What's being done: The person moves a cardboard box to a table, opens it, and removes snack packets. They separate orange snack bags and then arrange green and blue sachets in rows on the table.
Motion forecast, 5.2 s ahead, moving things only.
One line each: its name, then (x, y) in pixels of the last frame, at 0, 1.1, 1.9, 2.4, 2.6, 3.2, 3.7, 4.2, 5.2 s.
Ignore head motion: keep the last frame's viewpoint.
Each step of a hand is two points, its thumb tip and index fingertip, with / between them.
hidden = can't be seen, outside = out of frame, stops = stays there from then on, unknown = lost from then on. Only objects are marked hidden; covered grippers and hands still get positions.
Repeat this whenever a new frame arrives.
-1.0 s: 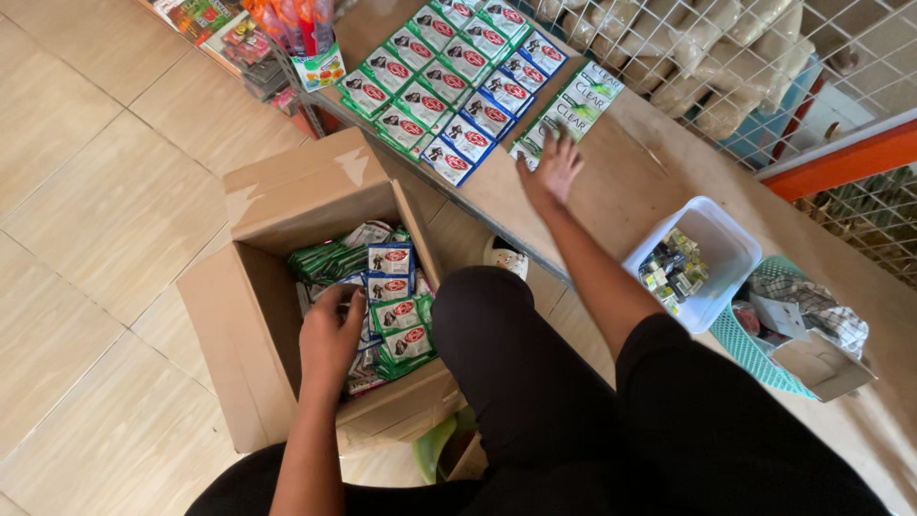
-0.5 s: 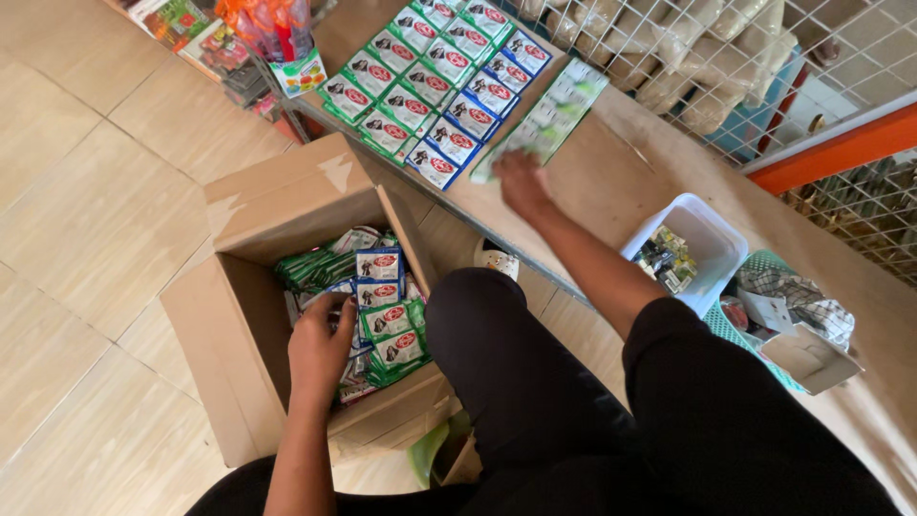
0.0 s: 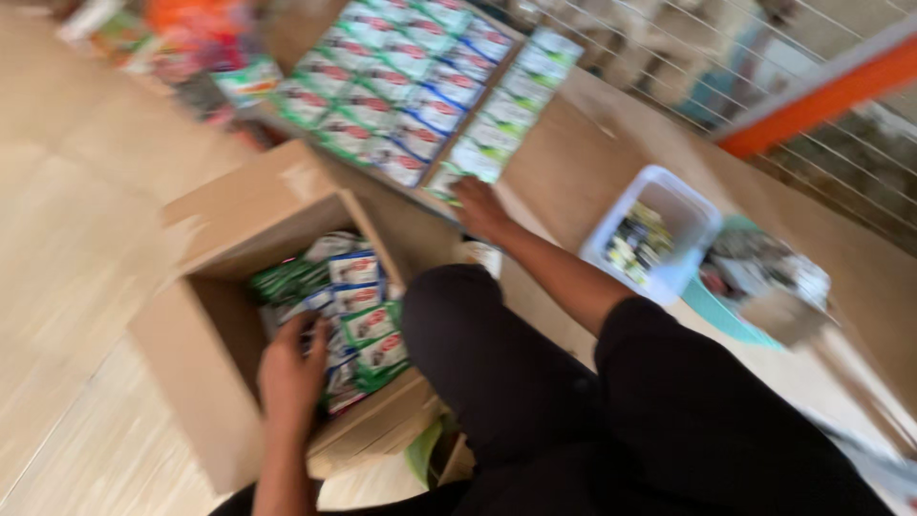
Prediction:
light green Clear shampoo sachet strip: (507, 115) (494, 122) (481, 139) (489, 145) stops
green Lifebuoy sachet strip: (377, 341) (377, 341) (377, 341) (377, 341) (390, 358) (383, 321) (358, 320) (342, 309) (366, 277)
left hand: (324, 326)/(315, 318) (333, 317)/(323, 313) (328, 324)/(310, 323) (318, 338)/(293, 345) (320, 338)/(295, 348) (367, 333)/(342, 296) (343, 312)/(345, 292) (331, 310)/(297, 284) (356, 318)/(361, 312)
right hand: (453, 211)/(448, 193) (458, 222)/(445, 194) (432, 210)/(436, 188) (361, 324)/(351, 317) (391, 341)/(380, 337) (385, 312)/(367, 296) (358, 248)/(338, 225) (342, 297)/(338, 294) (369, 198)/(368, 197)

